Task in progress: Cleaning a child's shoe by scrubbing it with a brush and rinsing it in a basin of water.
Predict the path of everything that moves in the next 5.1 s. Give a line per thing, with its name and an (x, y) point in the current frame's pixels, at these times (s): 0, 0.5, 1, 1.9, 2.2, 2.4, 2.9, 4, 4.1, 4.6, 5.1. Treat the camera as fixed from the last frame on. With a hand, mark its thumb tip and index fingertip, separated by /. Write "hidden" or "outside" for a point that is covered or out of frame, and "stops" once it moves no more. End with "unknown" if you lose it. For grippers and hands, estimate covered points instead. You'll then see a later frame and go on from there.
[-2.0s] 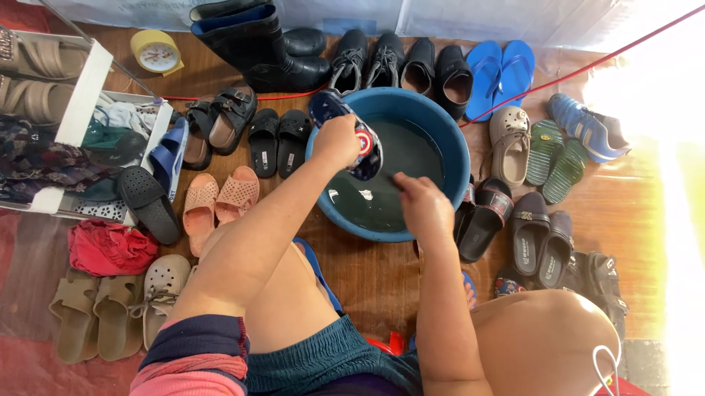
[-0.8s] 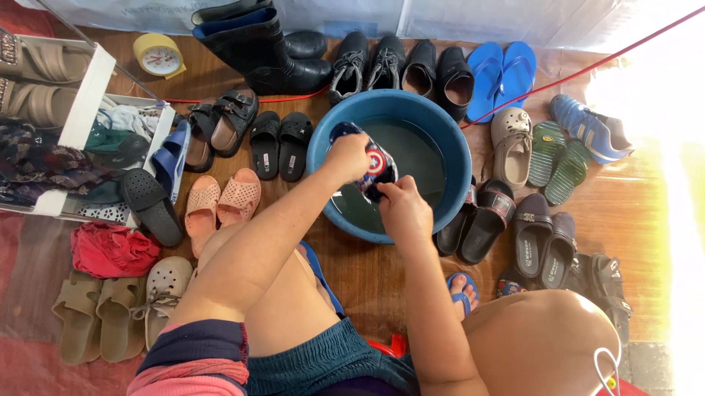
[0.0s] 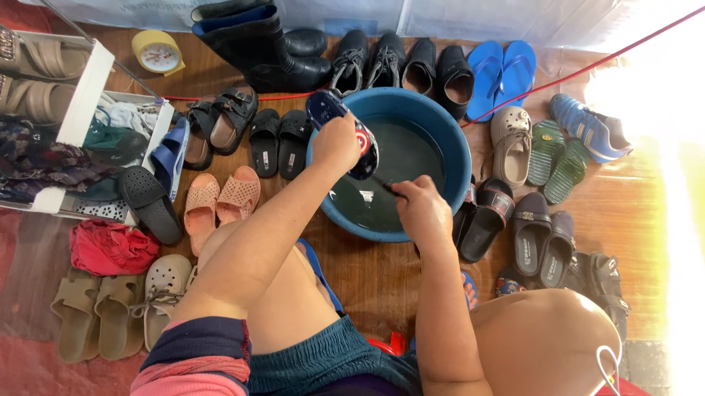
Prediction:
navy child's slide sandal with Captain America shield: (347, 132) (351, 133) (355, 119) (378, 139) (372, 149) (371, 151) (366, 143) (356, 146) (356, 147) (348, 147) (359, 153)
black toothbrush: (389, 187) (397, 180) (417, 163) (392, 166) (394, 171) (409, 159) (394, 178) (411, 179) (407, 193) (381, 180) (398, 163)
left hand: (352, 141)/(349, 121) (353, 138)/(348, 121) (348, 143)/(356, 132) (360, 152)/(355, 160) (358, 158)/(355, 166) (356, 158)/(354, 167) (358, 157)/(352, 164) (344, 158)/(342, 164) (342, 159)/(341, 165) (342, 157)/(335, 165) (345, 169)/(345, 169)
right hand: (400, 200)/(394, 191) (411, 197)/(407, 186) (435, 191)/(430, 175) (405, 186)/(402, 171) (400, 185)/(398, 172) (415, 182)/(415, 169) (402, 195)/(399, 182) (419, 195)/(419, 190) (419, 206)/(417, 204) (391, 193)/(385, 179) (408, 183)/(405, 169)

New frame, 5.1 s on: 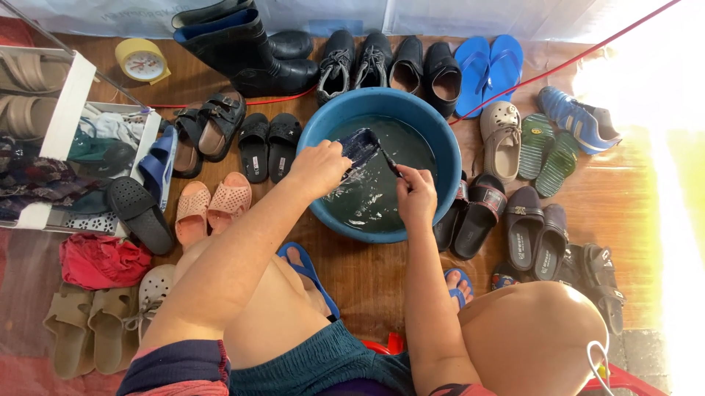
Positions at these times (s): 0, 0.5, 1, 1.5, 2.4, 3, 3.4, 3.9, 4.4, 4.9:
navy child's slide sandal with Captain America shield: (350, 154) (350, 156) (352, 154) (360, 158) (347, 142) (355, 147) (351, 131) (356, 129) (360, 138) (355, 135)
black toothbrush: (390, 163) (371, 176) (396, 163) (377, 178) (379, 170) (376, 173) (380, 171) (388, 165) (389, 167) (388, 170)
left hand: (337, 171)/(336, 171) (338, 171)/(340, 172) (337, 167)/(339, 172) (344, 171)/(347, 174) (338, 162)/(338, 145) (340, 173)/(345, 157) (350, 155)/(347, 140) (350, 158)/(347, 153) (351, 165)/(346, 162) (347, 164)/(344, 160)
right hand: (400, 183)/(396, 169) (387, 194)/(381, 181) (409, 186)/(406, 172) (390, 193)/(384, 180) (400, 190)/(395, 177) (396, 189)/(390, 177) (395, 188)/(394, 177) (401, 183)/(400, 171) (402, 185)/(400, 173) (407, 190)/(405, 179)

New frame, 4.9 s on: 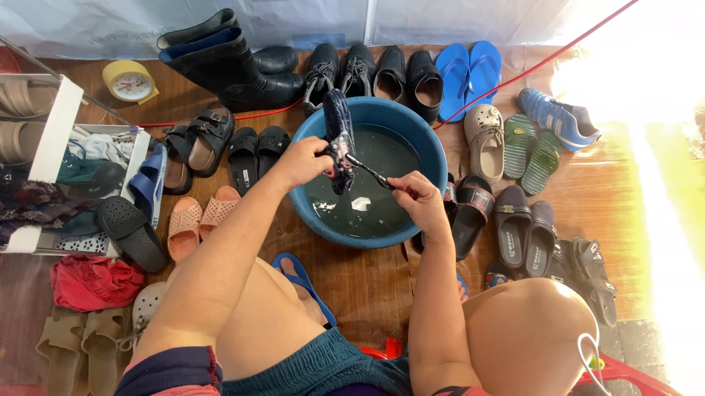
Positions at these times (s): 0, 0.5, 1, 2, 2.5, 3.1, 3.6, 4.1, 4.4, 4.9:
navy child's slide sandal with Captain America shield: (339, 141) (336, 141) (343, 148) (345, 161) (345, 164) (337, 149) (346, 162) (349, 163) (350, 154) (362, 153)
black toothbrush: (373, 174) (371, 173) (374, 165) (376, 173) (374, 176) (372, 184) (391, 159) (399, 157) (411, 149) (421, 146)
left hand: (333, 170)/(330, 166) (330, 167)/(327, 165) (339, 174)/(331, 170) (340, 175)/(328, 170) (338, 180)/(329, 173) (334, 158)/(317, 166) (342, 177)/(328, 178) (341, 182)/(332, 172) (338, 174)/(325, 169) (350, 155)/(346, 166)
right hand: (393, 192)/(391, 182) (391, 191)/(388, 180) (391, 183)/(387, 171) (398, 192)/(394, 179) (397, 194)/(391, 182) (393, 199)/(386, 186) (409, 180)/(402, 167) (417, 181)/(412, 167) (422, 176)/(421, 164) (399, 169)/(404, 180)

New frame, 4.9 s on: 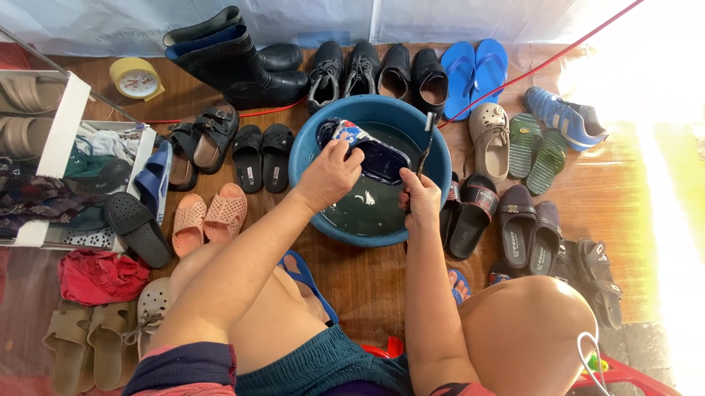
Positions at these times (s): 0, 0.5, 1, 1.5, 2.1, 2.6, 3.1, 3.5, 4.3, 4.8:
navy child's slide sandal with Captain America shield: (366, 152) (374, 145) (364, 153) (345, 135) (345, 137) (344, 131) (347, 125) (345, 130) (335, 132) (337, 139)
black toothbrush: (425, 145) (436, 148) (428, 147) (357, 160) (361, 149) (383, 148) (391, 151) (390, 148) (368, 168) (373, 167)
left hand: (355, 153)/(350, 164) (337, 142)/(329, 133) (343, 162)/(341, 147) (338, 153)/(327, 142) (339, 156)/(334, 142) (343, 152)/(330, 142) (338, 148)/(330, 142) (335, 148)/(330, 143) (315, 135)/(311, 136) (321, 138)/(315, 140)
right hand: (403, 169)/(408, 180) (411, 170)/(414, 174) (402, 172)/(407, 171) (363, 181)/(361, 157) (366, 181)/(366, 157) (384, 181)/(386, 156) (388, 184)/(394, 162) (388, 181)/(394, 161) (375, 185)/(371, 169) (380, 184)/(376, 169)

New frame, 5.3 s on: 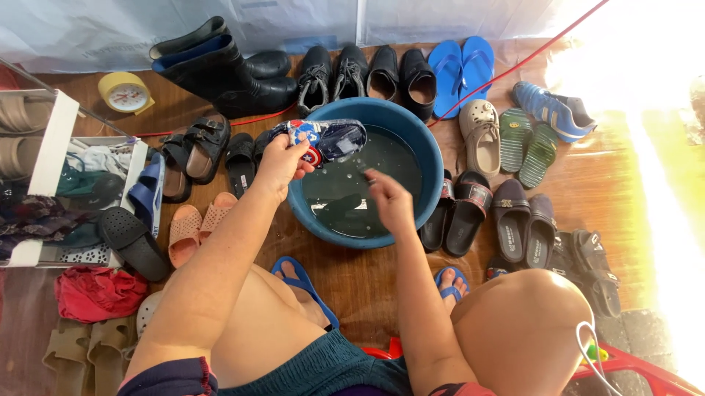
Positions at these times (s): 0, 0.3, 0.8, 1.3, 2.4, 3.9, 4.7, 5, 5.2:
black toothbrush: (365, 174) (369, 159) (357, 167) (350, 158) (360, 157) (356, 153) (355, 166) (358, 156) (348, 172)
left hand: (304, 141)/(300, 141) (308, 161)/(305, 139) (316, 160)/(319, 143) (326, 161)/(328, 151) (326, 162)/(323, 149) (332, 164)/(325, 150) (320, 164)/(320, 137) stops
right hand: (373, 188)/(367, 175) (378, 180)/(372, 160) (366, 184)/(359, 166) (363, 185)/(357, 168) (372, 186)/(366, 168) (365, 188)/(363, 167) (363, 186)/(359, 166) (369, 184)/(365, 167) (359, 189)/(354, 171)

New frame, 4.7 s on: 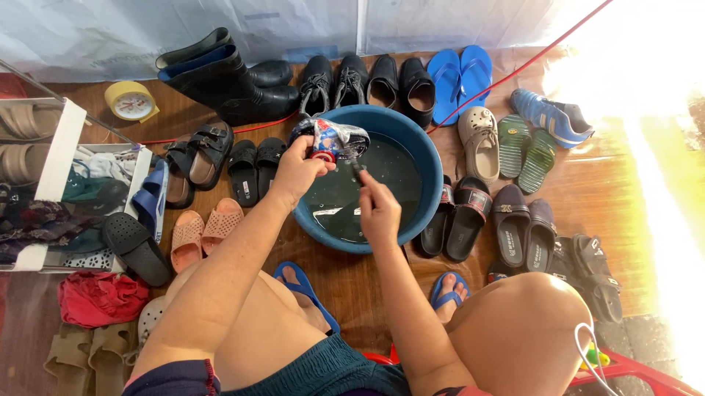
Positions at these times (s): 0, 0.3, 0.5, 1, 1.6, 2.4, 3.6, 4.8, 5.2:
navy child's slide sandal with Captain America shield: (332, 139) (335, 146) (334, 144) (331, 145) (330, 148) (340, 153) (335, 145) stops
black toothbrush: (357, 171) (360, 161) (351, 177) (361, 163) (355, 176) (367, 163) (355, 164) (351, 161) (377, 158)
left hand: (323, 169)/(323, 142) (324, 170)/(323, 142) (321, 167)/(321, 140) (336, 173)/(329, 148) (332, 173)/(331, 152) (333, 177)/(333, 161) (333, 165)/(326, 160) (335, 163)/(328, 156) (329, 160)/(321, 154)
right hand: (365, 190)/(361, 171) (371, 188)/(367, 171) (361, 193)/(356, 176) (370, 191)/(367, 173) (365, 194)/(361, 178) (376, 189)/(373, 173) (362, 192)/(361, 172) (360, 190)/(359, 171) (380, 190)/(381, 173)

